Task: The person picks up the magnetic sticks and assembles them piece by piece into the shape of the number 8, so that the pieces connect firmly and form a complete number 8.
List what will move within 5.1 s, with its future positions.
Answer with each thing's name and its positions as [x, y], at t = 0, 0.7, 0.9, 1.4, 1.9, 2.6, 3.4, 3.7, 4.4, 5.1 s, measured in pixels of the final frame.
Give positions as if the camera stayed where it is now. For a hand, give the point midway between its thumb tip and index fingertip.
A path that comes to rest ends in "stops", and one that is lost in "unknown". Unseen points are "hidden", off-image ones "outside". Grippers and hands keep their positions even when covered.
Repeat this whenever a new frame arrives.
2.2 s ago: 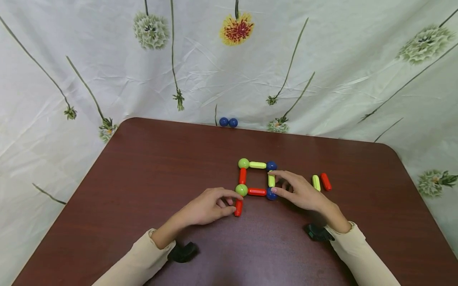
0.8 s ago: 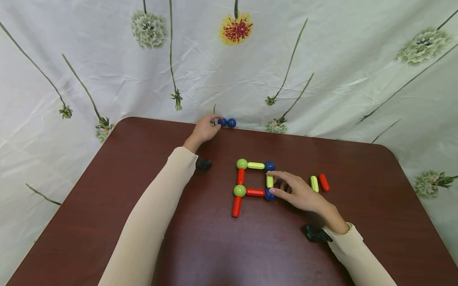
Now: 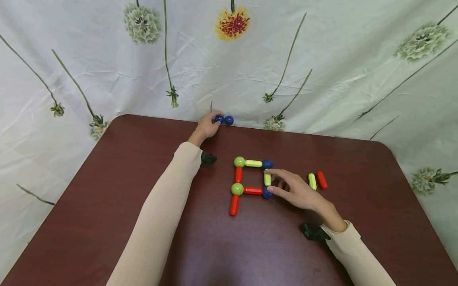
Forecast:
blue magnetic ball: [220, 119] [217, 120] [215, 120] [214, 135] [216, 164] [220, 206] [223, 222] [225, 223] [230, 224] [232, 223]
left hand: [213, 118] [210, 119] [209, 119] [208, 136] [210, 166] [213, 206] [217, 223] [218, 224] [221, 224] [224, 220]

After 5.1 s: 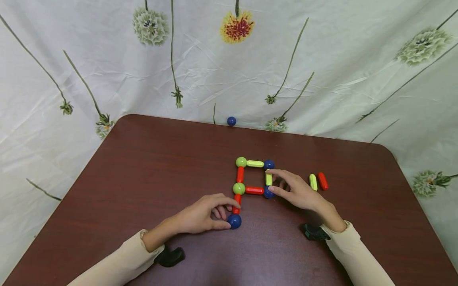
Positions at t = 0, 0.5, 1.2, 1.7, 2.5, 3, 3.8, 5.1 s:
yellow-green magnetic stick: [313, 182] [313, 182] [313, 182] [312, 182] [311, 182] [311, 180] [290, 188] [259, 216]
right hand: [258, 181] [260, 180] [288, 177] [298, 183] [300, 183] [301, 182] [281, 194] [251, 222]

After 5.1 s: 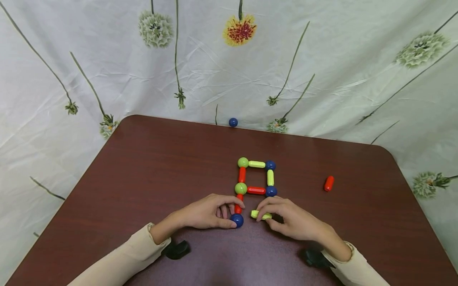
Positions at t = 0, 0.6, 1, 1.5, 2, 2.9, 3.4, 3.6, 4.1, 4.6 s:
yellow-green magnetic stick: [261, 215] [256, 222] stops
right hand: [253, 222] [248, 228] [247, 229] [245, 229] [245, 227] [252, 185] [240, 154] [234, 145] [228, 124] [223, 120]

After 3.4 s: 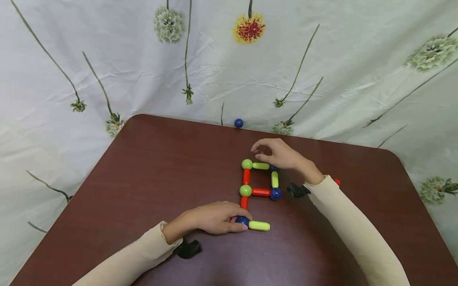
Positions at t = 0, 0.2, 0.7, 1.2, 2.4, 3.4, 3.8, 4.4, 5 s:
blue magnetic ball: [239, 123] [239, 123] [239, 123] [238, 120] [248, 128] [264, 138] [272, 151] [285, 187] [286, 213]
right hand: [246, 154] [240, 146] [234, 124] [229, 120] [237, 130] [251, 141] [259, 154] [270, 190] [273, 217]

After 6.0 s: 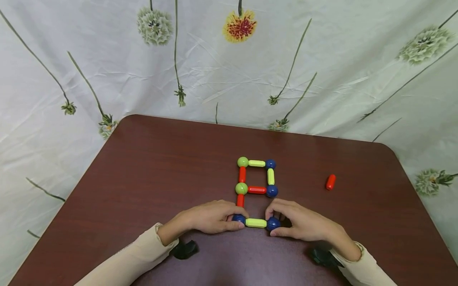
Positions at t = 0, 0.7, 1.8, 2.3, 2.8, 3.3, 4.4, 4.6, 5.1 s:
red magnetic stick: [331, 182] [331, 182] [330, 183] [330, 182] [327, 182] [325, 182] [296, 197] [287, 204] [277, 209]
right hand: [260, 227] [269, 215] [319, 182] [319, 181] [316, 182] [312, 181] [286, 196] [276, 203] [265, 209]

